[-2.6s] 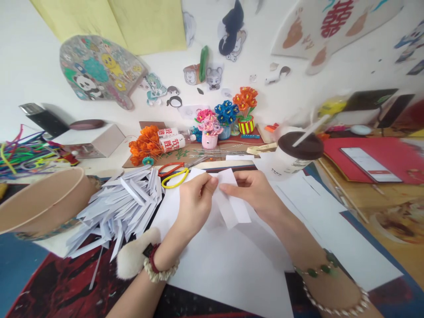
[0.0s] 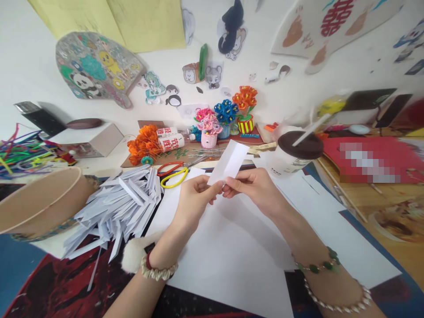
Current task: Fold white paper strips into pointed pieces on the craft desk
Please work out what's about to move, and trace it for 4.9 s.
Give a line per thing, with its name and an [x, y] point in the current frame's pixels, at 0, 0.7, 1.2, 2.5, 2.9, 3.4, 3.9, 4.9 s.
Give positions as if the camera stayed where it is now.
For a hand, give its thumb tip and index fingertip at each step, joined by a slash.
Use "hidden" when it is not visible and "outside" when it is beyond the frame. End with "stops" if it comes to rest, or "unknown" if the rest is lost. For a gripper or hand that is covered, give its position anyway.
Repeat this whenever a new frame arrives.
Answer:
left hand: [226, 183]/[221, 189] [229, 186]/[226, 195] [227, 184]/[222, 193] [215, 176]/[219, 175] [218, 183]/[224, 186] [219, 178]/[213, 165] [220, 178]/[219, 185] [219, 177]/[220, 185]

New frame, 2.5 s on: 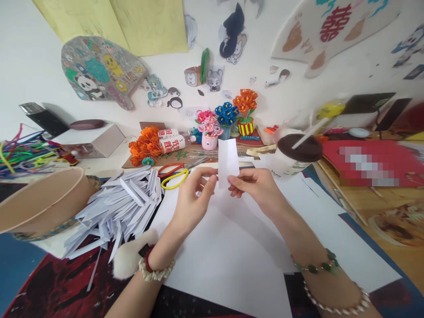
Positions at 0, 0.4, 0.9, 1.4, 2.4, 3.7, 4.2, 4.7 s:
small white paper strip: [228, 163] [228, 164] [226, 162] [230, 163] [232, 165] [238, 162] [236, 164] [219, 184]
left hand: [215, 178]/[219, 176] [218, 185]/[224, 188] [219, 180]/[214, 167] [220, 180]/[219, 186] [219, 179]/[220, 187] [227, 185]/[227, 194] [226, 186]/[222, 199] [215, 179]/[213, 178]
right hand: [226, 177]/[229, 185] [226, 181]/[230, 190] [223, 185]/[221, 182] [222, 187]/[218, 183] [224, 185]/[224, 187] [229, 181]/[230, 185] [227, 182]/[230, 187] [217, 210]/[219, 207]

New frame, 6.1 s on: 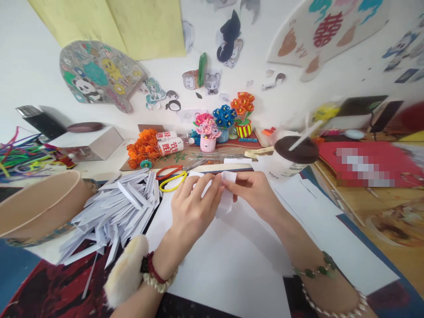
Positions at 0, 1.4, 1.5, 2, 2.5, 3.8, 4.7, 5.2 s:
small white paper strip: [227, 193] [227, 199] [227, 199] [229, 198] [228, 193] [233, 192] [235, 193] [224, 172]
left hand: [219, 189]/[224, 179] [219, 183]/[218, 186] [219, 182]/[219, 187] [216, 181]/[217, 186] [214, 180]/[217, 187] [216, 182]/[216, 198] [218, 188]/[216, 203] [212, 178]/[208, 180]
right hand: [221, 182]/[232, 195] [216, 192]/[213, 188] [216, 192]/[213, 188] [218, 189]/[218, 196] [220, 188]/[221, 196] [221, 191]/[223, 194] [222, 186]/[227, 193] [226, 180]/[228, 162]

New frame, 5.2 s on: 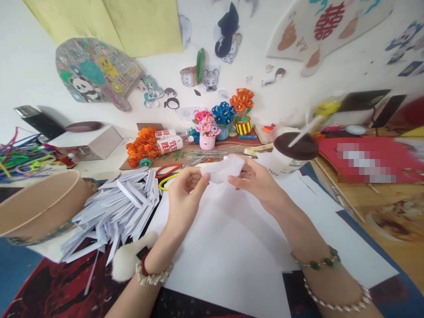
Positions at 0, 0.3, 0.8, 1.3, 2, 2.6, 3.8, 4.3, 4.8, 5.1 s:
left hand: [210, 176]/[206, 177] [220, 178]/[213, 185] [209, 182]/[220, 186] [215, 184]/[217, 187] [215, 178]/[214, 185] [220, 181]/[214, 187] [222, 183]/[219, 194] [221, 183]/[221, 195] [213, 180]/[214, 194] [211, 179]/[213, 191]
right hand: [225, 178]/[227, 159] [223, 174]/[222, 182] [226, 178]/[232, 187] [221, 179]/[220, 182] [218, 182]/[214, 176] [217, 183]/[215, 180] [222, 182]/[222, 186] [223, 181]/[226, 186] [220, 184]/[222, 187] [218, 183]/[220, 188]

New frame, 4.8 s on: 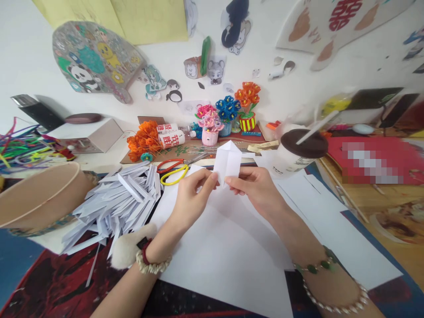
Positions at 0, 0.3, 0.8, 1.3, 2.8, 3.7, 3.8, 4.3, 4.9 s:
small white paper strip: [227, 163] [227, 163] [220, 186] [221, 203] [223, 204] stops
left hand: [218, 176]/[218, 190] [215, 175]/[216, 188] [213, 190]/[203, 199] [209, 202]/[209, 201] [210, 198]/[214, 200] [210, 200]/[220, 199] [211, 201]/[221, 198] [214, 205]/[218, 202] [215, 205]/[216, 203]
right hand: [224, 180]/[227, 184] [222, 179]/[224, 184] [225, 174]/[227, 172] [221, 197]/[227, 198] [235, 197]/[231, 199] [240, 196]/[230, 205] [241, 196]/[229, 204] [237, 199]/[232, 207] [236, 199]/[234, 210]

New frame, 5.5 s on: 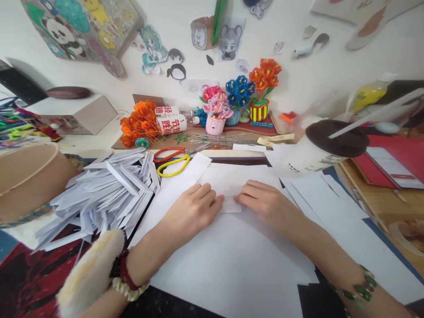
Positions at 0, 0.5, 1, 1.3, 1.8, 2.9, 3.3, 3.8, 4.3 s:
small white paper strip: [229, 205] [230, 205] [228, 205] [230, 205] [228, 204] [227, 205] [229, 206] [222, 217] [222, 229]
left hand: [218, 203]/[220, 201] [219, 205]/[218, 204] [214, 205]/[218, 202] [216, 204]/[227, 197] [207, 202]/[222, 200] [211, 202]/[217, 201] [211, 202]/[215, 199] [221, 209]/[219, 212] [217, 217]/[216, 223]
right hand: [243, 199]/[242, 211] [251, 199]/[238, 208] [247, 203]/[231, 199] [248, 201]/[236, 206] [247, 198]/[243, 211] [247, 200]/[243, 212] [242, 195]/[237, 188] [222, 210]/[225, 211] [229, 216]/[227, 221]

